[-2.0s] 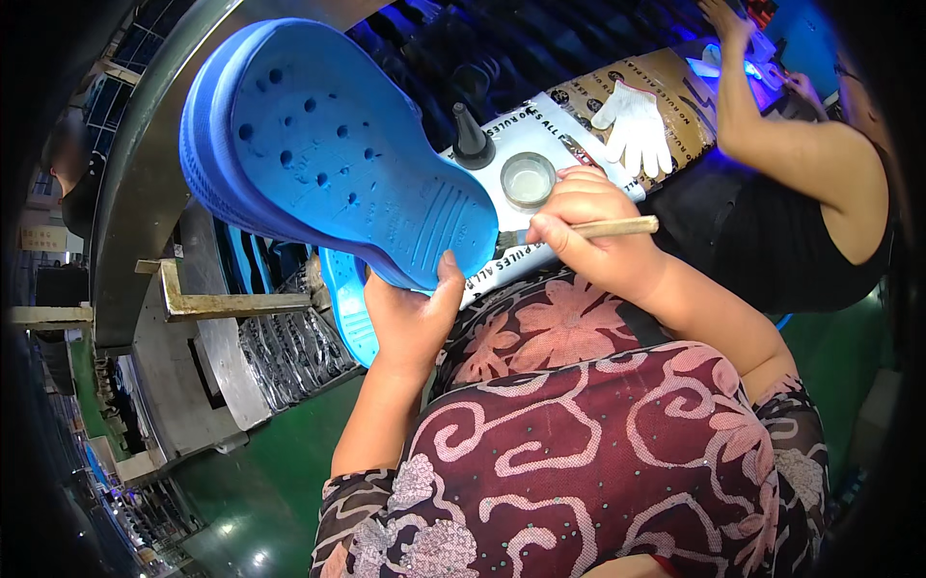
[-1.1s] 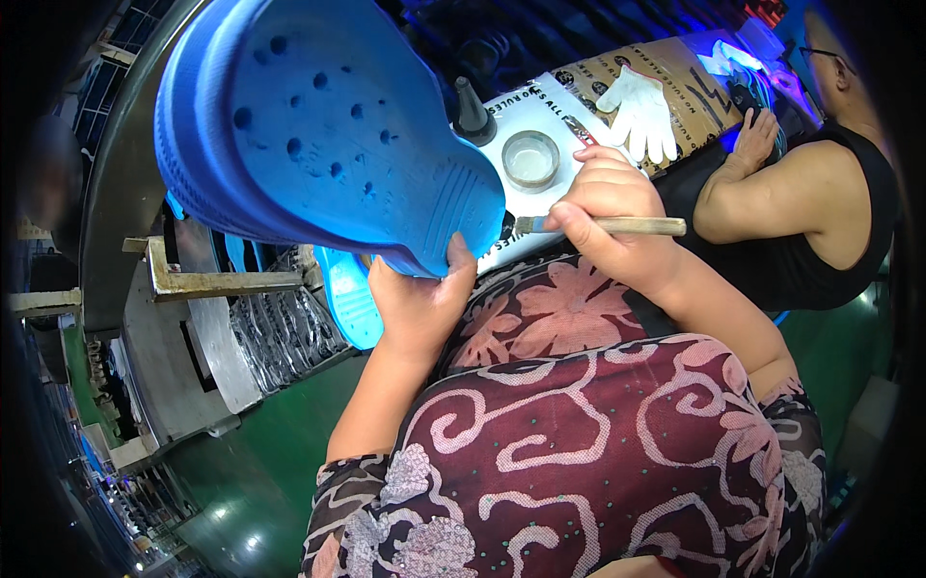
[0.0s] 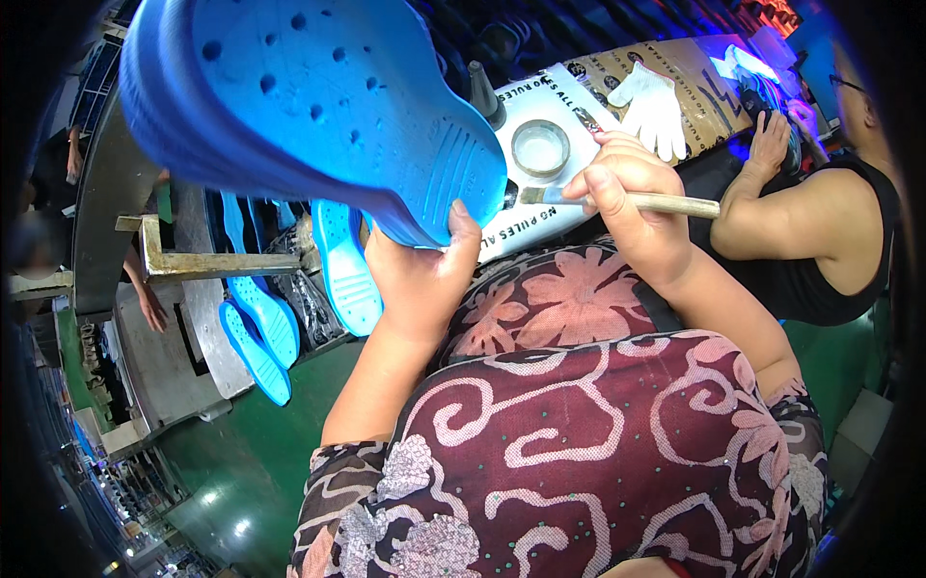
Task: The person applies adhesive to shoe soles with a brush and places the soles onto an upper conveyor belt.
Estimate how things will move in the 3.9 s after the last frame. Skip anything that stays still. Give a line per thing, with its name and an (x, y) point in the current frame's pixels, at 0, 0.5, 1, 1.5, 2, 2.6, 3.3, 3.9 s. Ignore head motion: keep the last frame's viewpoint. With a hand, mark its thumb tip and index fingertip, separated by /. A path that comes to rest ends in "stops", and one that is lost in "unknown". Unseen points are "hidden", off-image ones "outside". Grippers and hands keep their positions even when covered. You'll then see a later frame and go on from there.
wooden-handled glue brush: (618, 201) (608, 204) (668, 177) (704, 206) (703, 206) (658, 176) (566, 145) (618, 123)
stacked blue shoe soles: (326, 123) (372, 111) (358, 76) hidden hidden hidden hidden hidden
stacked blue shoe soles: (369, 220) (369, 220) (369, 220) hidden hidden (396, 228) (400, 231) (365, 165)
left hand: (457, 206)/(434, 179) (470, 213)/(442, 179) (440, 192)/(401, 140) unknown
right hand: (577, 188)/(576, 199) (572, 185)/(572, 203) (634, 154)/(623, 176) (691, 184)/(678, 197) (694, 185)/(678, 199) (644, 154)/(626, 169) (546, 140)/(553, 141) (612, 95)/(593, 117)

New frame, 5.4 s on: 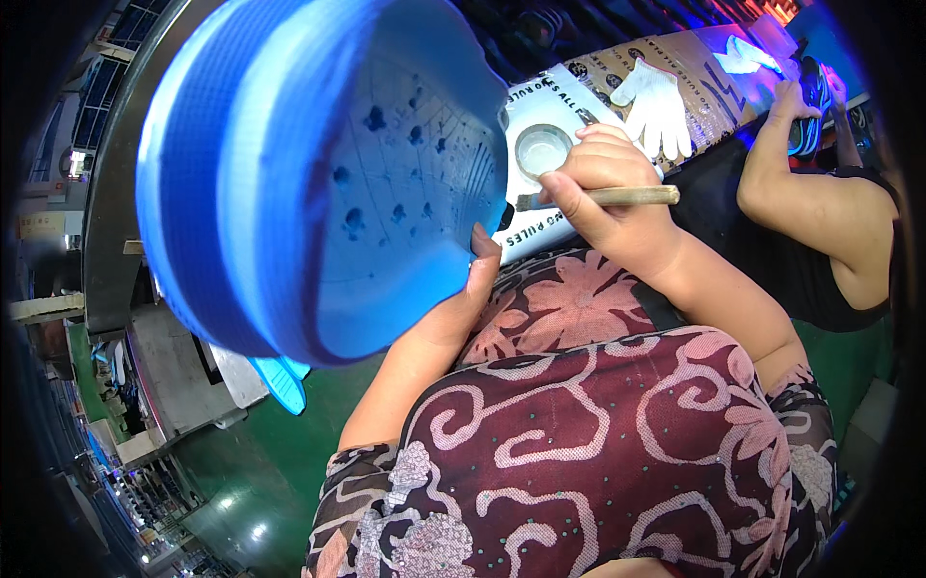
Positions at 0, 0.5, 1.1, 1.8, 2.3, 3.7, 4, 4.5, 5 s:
wooden-handled glue brush: (598, 198) (600, 201) (582, 231) (582, 216) (590, 206) (706, 196) (661, 188) (658, 177) (572, 146)
stacked blue shoe soles: (340, 173) (346, 168) (336, 171) (315, 172) (319, 160) hidden hidden hidden hidden
stacked blue shoe soles: (382, 323) (382, 323) (382, 323) (382, 323) (382, 323) (382, 323) (382, 323) (335, 275) (391, 236)
left hand: (475, 231)/(460, 211) (479, 233)/(464, 212) (483, 230)/(465, 211) (479, 224)/(456, 203) (478, 228)/(455, 208) (558, 13)/(547, 6) (320, 282)/(302, 273) (346, 296)/(331, 290) (390, 311)/(397, 303)
right hand: (543, 187)/(566, 201) (544, 190)/(567, 203) (535, 219)/(549, 221) (538, 201)/(550, 215) (542, 201)/(552, 206) (696, 174)/(681, 188) (646, 168)/(632, 181) (645, 152)/(632, 173) (550, 143)/(558, 146)

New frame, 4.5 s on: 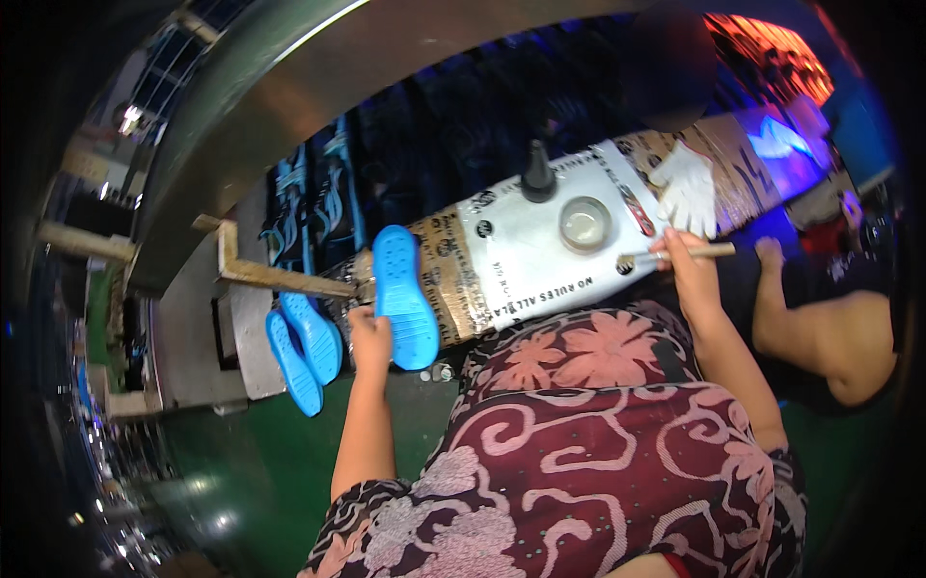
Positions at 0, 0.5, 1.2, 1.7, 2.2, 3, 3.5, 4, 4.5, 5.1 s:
wooden-handled glue brush: (676, 254) (606, 219) (645, 209) (630, 275) (631, 276) (631, 279) (615, 282) (614, 278) (619, 271) (666, 262)
stacked blue shoe soles: (404, 298) (452, 281) (449, 223) (452, 173) (441, 181) (417, 196) (397, 197) (402, 190) (404, 186) (372, 148)
left hand: (381, 319)/(368, 311) (422, 340)/(428, 335) (457, 297)/(439, 278) (516, 274)/(507, 252) (519, 280)/(507, 256) (512, 277)/(500, 255) (515, 274)/(502, 248) (509, 271)/(498, 248) (512, 272)/(500, 251) (467, 263)/(445, 223)
right hand: (668, 231)/(654, 249) (588, 215)/(594, 218) (631, 189)/(618, 204) (599, 260)/(596, 268) (598, 257)/(600, 267) (594, 261)/(597, 268) (573, 269)/(583, 274) (581, 262)/(587, 271) (581, 251)/(588, 265) (633, 242)/(631, 255)

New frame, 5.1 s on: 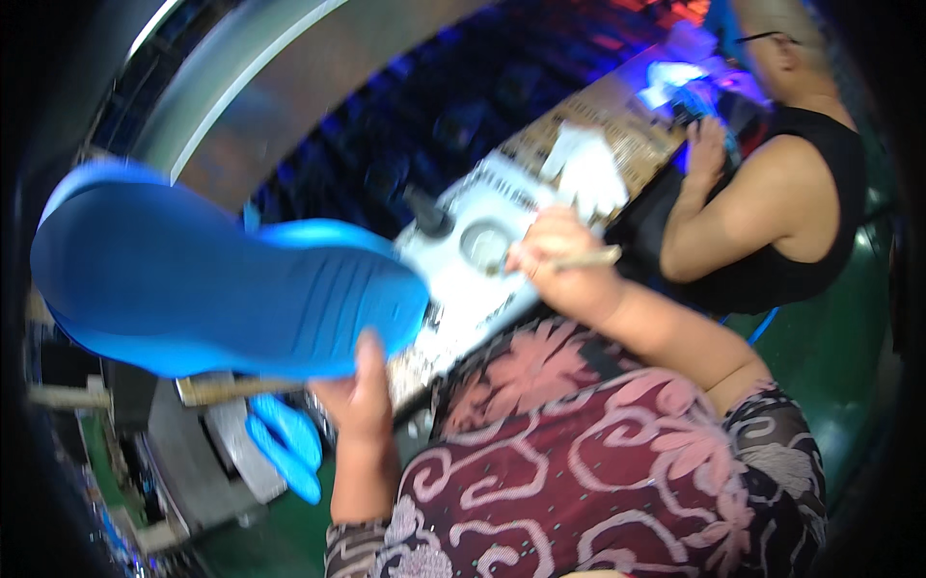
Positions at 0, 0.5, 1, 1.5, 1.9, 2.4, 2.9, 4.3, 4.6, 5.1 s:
wooden-handled glue brush: (561, 262) (629, 243) (631, 246) (565, 240) (561, 254) (557, 258) (543, 219) (523, 265) (496, 309) (506, 296)
stacked blue shoe soles: (231, 282) outside hidden hidden hidden hidden hidden hidden hidden hidden
stacked blue shoe soles: (291, 428) (291, 428) (291, 428) (291, 428) (269, 425) (274, 463) (349, 383) (299, 282) (292, 283) (288, 284)
stacked blue shoe soles: (282, 460) (282, 460) (282, 460) (282, 460) (282, 460) (301, 471) (381, 383) (332, 377) stops
left hand: (367, 335)/(339, 305) outside (493, 122)/(504, 124) (332, 471)/(346, 479) (283, 452)/(286, 447) (301, 498)/(303, 498) (376, 436)/(381, 424) (409, 332)/(381, 314) (416, 331)/(388, 315) (420, 337)/(394, 323)
right hand: (518, 257)/(524, 269) (601, 228)/(601, 242) (604, 230)/(602, 246) (548, 221)/(546, 243) (541, 237)/(541, 260) (537, 242)/(537, 267) (506, 212)/(508, 227) (489, 253)/(486, 272) (457, 313)/(467, 313) (462, 300)/(479, 303)

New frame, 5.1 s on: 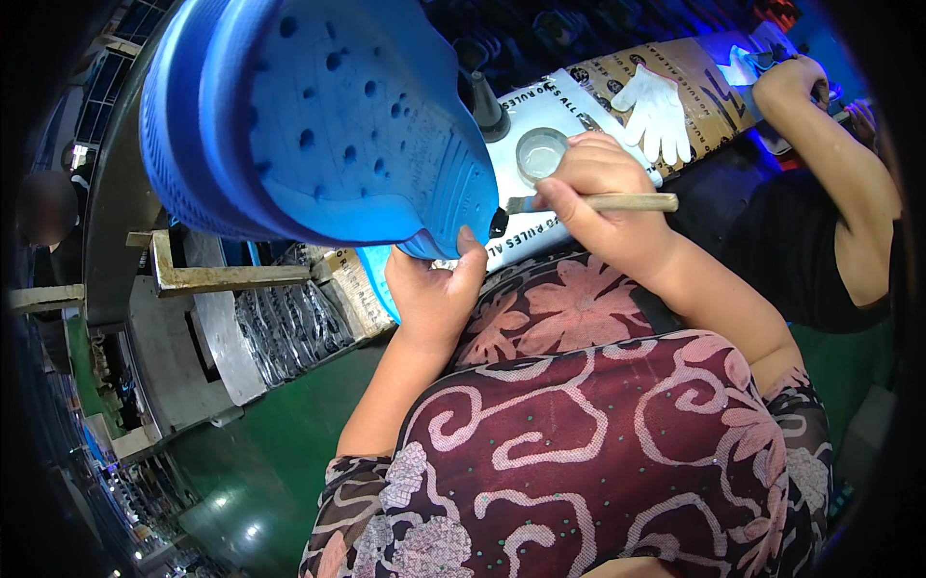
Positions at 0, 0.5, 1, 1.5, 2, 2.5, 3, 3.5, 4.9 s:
wooden-handled glue brush: (592, 202) (599, 218) (600, 218) (619, 197) (667, 189) (708, 199) (710, 201) (707, 204) (693, 197)
stacked blue shoe soles: (326, 130) (317, 170) (328, 185) (327, 144) (493, 38) hidden hidden hidden hidden
left hand: (468, 233)/(441, 210) (474, 234)/(452, 202) (473, 232)/(457, 204) (478, 221)/(457, 197) (476, 260)/(487, 164) unknown
right hand: (541, 194)/(555, 204) (543, 212)/(560, 220) (538, 215)/(557, 222) (568, 176)/(582, 198) (641, 163)/(634, 190) (692, 170)/(684, 198) (695, 174)/(680, 195) (696, 180)/(683, 199) (682, 176)/(672, 194)

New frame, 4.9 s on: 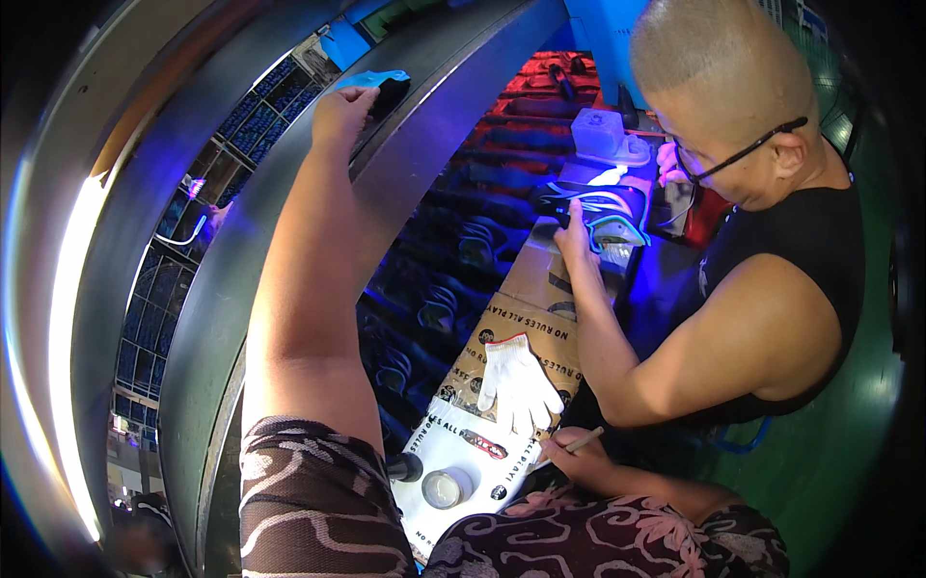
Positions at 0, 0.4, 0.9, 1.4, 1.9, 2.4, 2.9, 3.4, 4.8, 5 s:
wooden-handled glue brush: (567, 448) (567, 447) (570, 441) (563, 455) (538, 476) (513, 481) (509, 489) (463, 534) (445, 558) (450, 556)
stacked blue shoe soles: hidden hidden hidden hidden (394, 566) (407, 547) (377, 548) (333, 522) (328, 521) (323, 523)
left hand: (378, 90)/(372, 95) (369, 91)/(346, 117) (400, 87)/(386, 115) (349, 147)/(338, 151) (374, 561)/(369, 558) (425, 572)/(395, 566) (400, 572)/(402, 563) (397, 555)/(379, 542) (404, 561)/(386, 550) (403, 561)/(388, 553)
right hand: (544, 446)/(548, 457) (544, 444)/(548, 455) (546, 437)/(549, 449) (537, 454)/(542, 464) (519, 470)/(521, 484) (494, 469)/(502, 482) (487, 477)/(498, 491) (433, 530)/(447, 534) (420, 559)/(434, 555) (421, 558)/(437, 554)

